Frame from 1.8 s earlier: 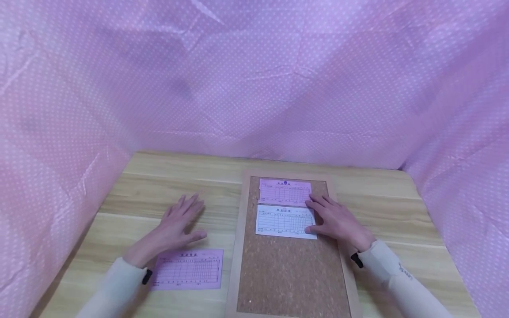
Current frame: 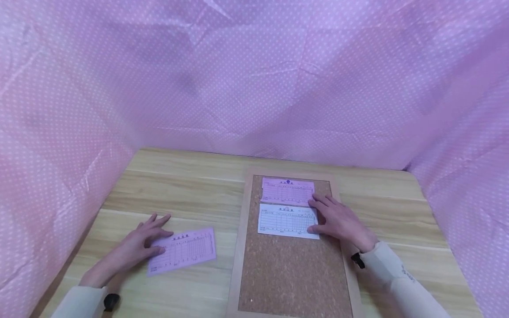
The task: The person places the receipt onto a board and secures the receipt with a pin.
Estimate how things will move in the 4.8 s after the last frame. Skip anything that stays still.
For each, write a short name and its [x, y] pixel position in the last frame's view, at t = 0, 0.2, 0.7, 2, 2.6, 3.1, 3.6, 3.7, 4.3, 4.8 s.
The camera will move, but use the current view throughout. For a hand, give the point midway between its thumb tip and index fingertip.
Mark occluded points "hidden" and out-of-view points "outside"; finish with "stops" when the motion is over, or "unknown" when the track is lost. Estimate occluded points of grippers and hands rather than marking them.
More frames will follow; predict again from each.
pink paper receipt: [183, 251] [183, 248] [182, 248] [190, 240] [198, 233] [219, 228] [245, 226] [250, 225] [269, 225] [276, 227]
left hand: [163, 247] [162, 247] [162, 247] [170, 235] [176, 230] [195, 222] [222, 217] [227, 217] [248, 215] [255, 218]
right hand: [308, 217] [308, 217] [308, 217] [309, 215] [312, 217] [316, 214] [307, 217] [305, 217] [296, 216] [303, 217]

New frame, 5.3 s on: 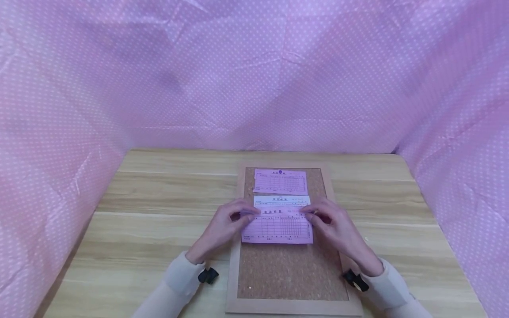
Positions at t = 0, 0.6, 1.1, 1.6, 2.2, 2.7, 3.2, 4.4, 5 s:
pink paper receipt: [277, 225] [281, 233] [284, 240] [284, 244] [285, 245] [284, 244] [284, 245] hidden [284, 245]
left hand: [254, 218] [254, 226] [258, 233] [259, 242] [257, 247] stops
right hand: [304, 216] [307, 225] [308, 231] [306, 234] [306, 237] [309, 240] [324, 230] [370, 236] [366, 242]

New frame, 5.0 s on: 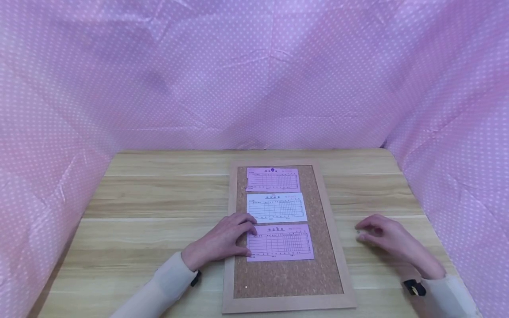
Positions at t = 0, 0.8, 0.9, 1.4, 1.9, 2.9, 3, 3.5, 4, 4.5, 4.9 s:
small metal pin: [357, 235] [358, 232] [358, 232] [360, 233] [359, 230] [342, 221] [339, 221] [322, 225] [308, 221] [295, 221] [289, 221]
right hand: [359, 235] [359, 236] [359, 236] [362, 235] [362, 231] [344, 224] [341, 225] [324, 228] [309, 226] [297, 227] [290, 226]

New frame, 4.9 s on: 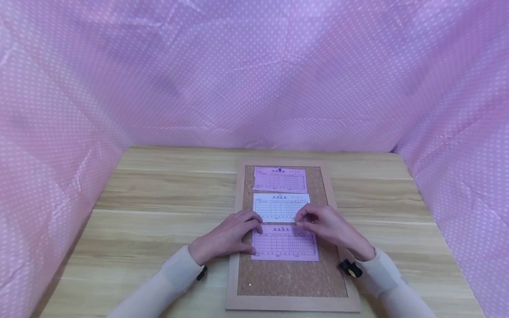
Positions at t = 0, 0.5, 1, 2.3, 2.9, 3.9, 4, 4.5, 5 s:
small metal pin: [296, 223] [290, 223] [288, 223] [282, 222] stops
right hand: [296, 227] [292, 228] [288, 228] [283, 226] stops

